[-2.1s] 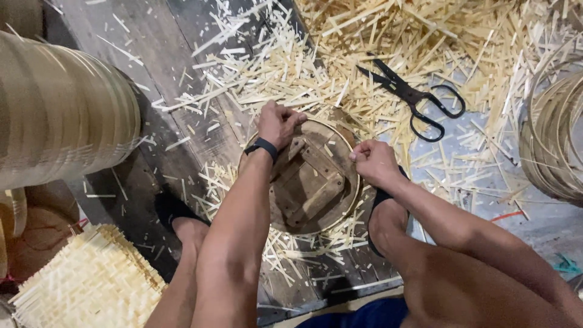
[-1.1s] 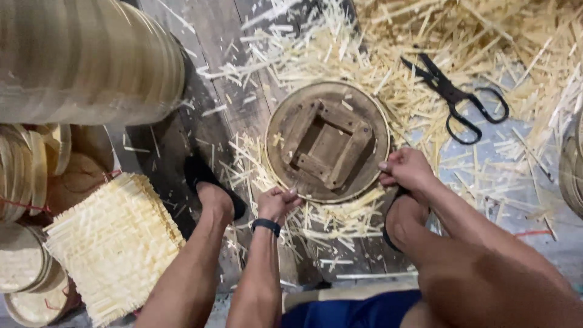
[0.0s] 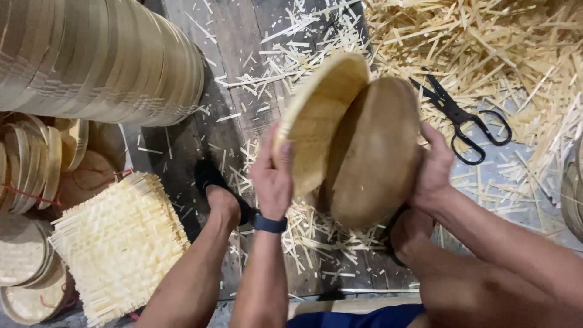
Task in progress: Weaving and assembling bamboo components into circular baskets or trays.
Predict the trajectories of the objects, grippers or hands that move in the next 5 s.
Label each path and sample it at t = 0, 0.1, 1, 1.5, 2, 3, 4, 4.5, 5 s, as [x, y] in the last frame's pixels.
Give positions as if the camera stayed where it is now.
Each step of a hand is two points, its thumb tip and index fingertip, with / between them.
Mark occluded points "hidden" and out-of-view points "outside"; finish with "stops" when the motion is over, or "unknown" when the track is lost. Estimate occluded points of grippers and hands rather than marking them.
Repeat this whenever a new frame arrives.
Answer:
round wooden mold: [375, 153] [399, 174] [340, 151] stops
round woven bamboo tray: [321, 123] [297, 131] [338, 137] [84, 16] outside outside hidden hidden hidden
woven bamboo mat: [120, 246] [120, 246] [120, 246] [120, 246] [120, 246] [120, 246] [246, 210] [344, 154] [340, 149]
left hand: [287, 144]/[275, 124] [252, 141]/[248, 130] [296, 197]/[305, 182] [240, 191]/[243, 167] [194, 197]/[163, 170] [190, 246]/[137, 255] [228, 274]/[232, 255] [336, 230]/[340, 208] [295, 168]/[287, 171]
right hand: [425, 133]/[393, 135] [446, 144]/[412, 138] [401, 186]/[402, 195] [407, 179]/[402, 187] [407, 180]/[403, 188] [403, 181]/[401, 191] [418, 178]/[404, 183] [407, 165]/[410, 159] [356, 181]/[357, 154]

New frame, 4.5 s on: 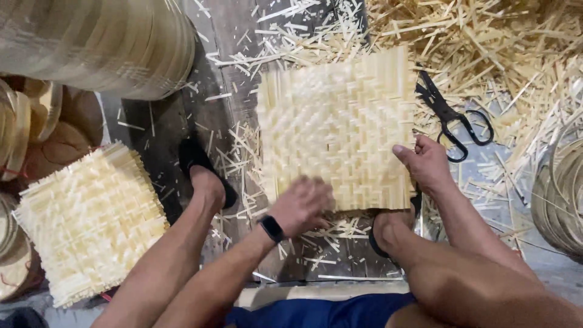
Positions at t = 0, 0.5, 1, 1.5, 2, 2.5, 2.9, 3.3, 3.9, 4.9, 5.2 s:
woven bamboo mat: [335, 132] [335, 128] [361, 130] [343, 127] stops
bamboo hoop: hidden hidden hidden hidden hidden outside outside outside [449, 146] [345, 98] [343, 123]
left hand: [320, 211]/[326, 189] [281, 146]/[273, 149] [329, 177]/[328, 167] [287, 146]/[272, 151] [290, 141]/[273, 134] [292, 141]/[258, 124] [296, 123]/[250, 100] [340, 147]/[302, 113] [328, 109]/[346, 117] [253, 123]/[266, 116] [280, 138]/[273, 128]
right hand: [395, 150]/[398, 145] [344, 162]/[348, 134] [344, 172]/[341, 152] [431, 152]/[448, 129] outside outside outside outside outside [447, 72]/[442, 66] [412, 109]/[413, 99]

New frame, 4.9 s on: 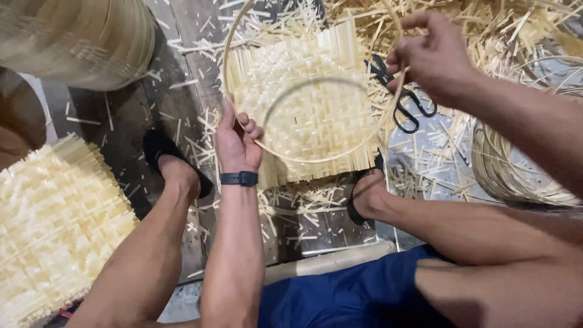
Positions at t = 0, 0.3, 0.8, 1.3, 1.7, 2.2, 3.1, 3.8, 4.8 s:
woven bamboo mat: [301, 105] [301, 105] [301, 105] [301, 105] [301, 105] [315, 93] [314, 110] [302, 113] [313, 104]
bamboo hoop: [314, 68] [306, 102] [303, 101] [305, 105] [306, 103] [322, 99] [314, 110] [302, 114] [313, 104]
left hand: [223, 101]/[235, 94] [245, 123]/[237, 113] [246, 127]/[240, 117] [250, 129]/[242, 122] [248, 121]/[241, 121] [304, 35]/[299, 28] [276, 51]/[275, 56] [214, 105]/[217, 113] [246, 89]/[251, 89]
right hand: [402, 35]/[395, 33] [366, 83]/[366, 74] [360, 84]/[362, 76] [363, 85]/[367, 78] [366, 86]/[367, 83] [299, 167]/[294, 128] [356, 45]/[353, 59] [442, 37]/[459, 55] [379, 77]/[361, 86]

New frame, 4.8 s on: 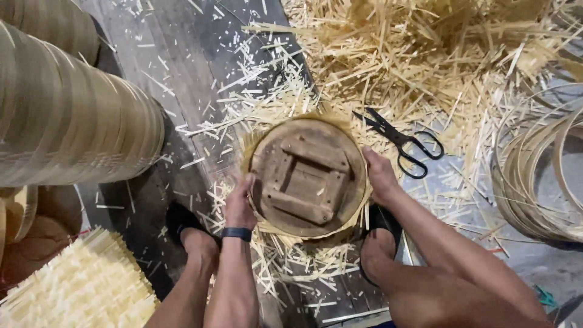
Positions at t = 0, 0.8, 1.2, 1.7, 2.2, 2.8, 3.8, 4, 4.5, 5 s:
round wooden mold: [307, 178] [311, 189] [308, 185] [308, 186] [310, 187] [310, 190] [308, 189] [308, 188] [305, 195] [302, 196]
woven bamboo mat: [307, 178] [311, 189] [308, 184] [308, 185] [310, 186] [310, 188] [309, 188] [308, 187] [305, 194] [302, 196]
bamboo hoop: [307, 178] [311, 189] [308, 184] [308, 185] [310, 186] [310, 188] [309, 188] [308, 187] [305, 194] [302, 196]
large black scissors: [399, 138] [397, 153] [382, 184] [362, 158] [361, 153] [369, 153] [373, 149] [369, 147] [381, 144] [362, 154]
left hand: [243, 175]/[249, 172] [303, 149]/[293, 134] [339, 171]/[279, 166] [332, 162]/[278, 163] [342, 175]/[290, 158] [347, 199]/[309, 157] [329, 222]/[324, 176] [340, 179]/[297, 177] [341, 201]/[307, 179] [330, 220]/[312, 184]
right hand: [368, 142]/[354, 149] [407, 179]/[415, 170] [386, 198]/[408, 194] [379, 177]/[397, 167] [378, 171]/[390, 158] [388, 165]/[398, 157] [390, 160]/[398, 152] [379, 162]/[396, 150] [394, 154]/[411, 148] [379, 161]/[390, 153]

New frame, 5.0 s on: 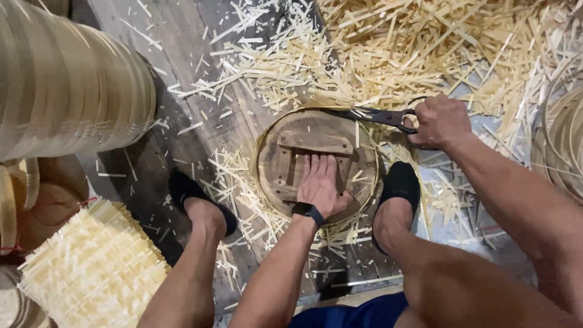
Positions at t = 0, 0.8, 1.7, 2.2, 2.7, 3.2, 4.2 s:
round wooden mold: [317, 167] [320, 170] [317, 165] [317, 165] [317, 162] [316, 167] [330, 172]
large black scissors: [389, 118] [381, 115] [353, 111] [359, 114] [361, 112] [369, 112] [427, 95]
left hand: [347, 193]/[328, 153] [328, 198]/[338, 167] [353, 184]/[331, 135] [340, 199]/[347, 150] [364, 175]/[318, 147] [360, 199]/[327, 155] [340, 107]/[325, 112]
right hand: [409, 126]/[424, 116] [398, 123]/[415, 113] [378, 127]/[403, 105] [382, 120]/[404, 106] [383, 128]/[401, 101] [390, 130]/[411, 112] [377, 148]/[383, 154]

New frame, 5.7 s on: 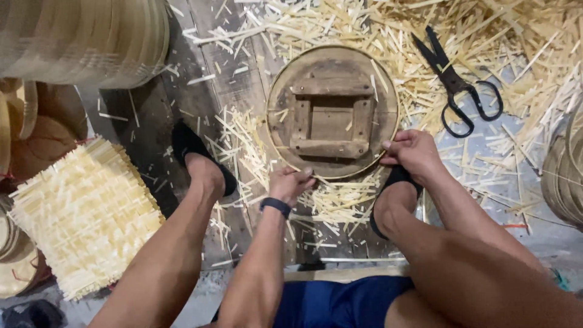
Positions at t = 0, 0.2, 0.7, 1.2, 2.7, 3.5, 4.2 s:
round wooden mold: [332, 113] [329, 107] [312, 84] [414, 112] [336, 112] stops
woven bamboo mat: [332, 113] [329, 107] [306, 86] [308, 61] outside outside outside
bamboo hoop: [332, 113] [329, 107] [306, 86] [308, 61] outside outside outside
left hand: [302, 165]/[295, 166] [305, 168]/[299, 169] [287, 135]/[270, 127] [267, 95]/[258, 89] [225, 102]/[232, 80] [134, 129]/[90, 99] [176, 199]/[120, 202]
right hand: [385, 142]/[390, 140] [383, 137]/[390, 137] [319, 120]/[326, 94] [464, 114]/[424, 99] [399, 150]/[399, 152] [400, 147]/[402, 148] [400, 146]/[401, 147]

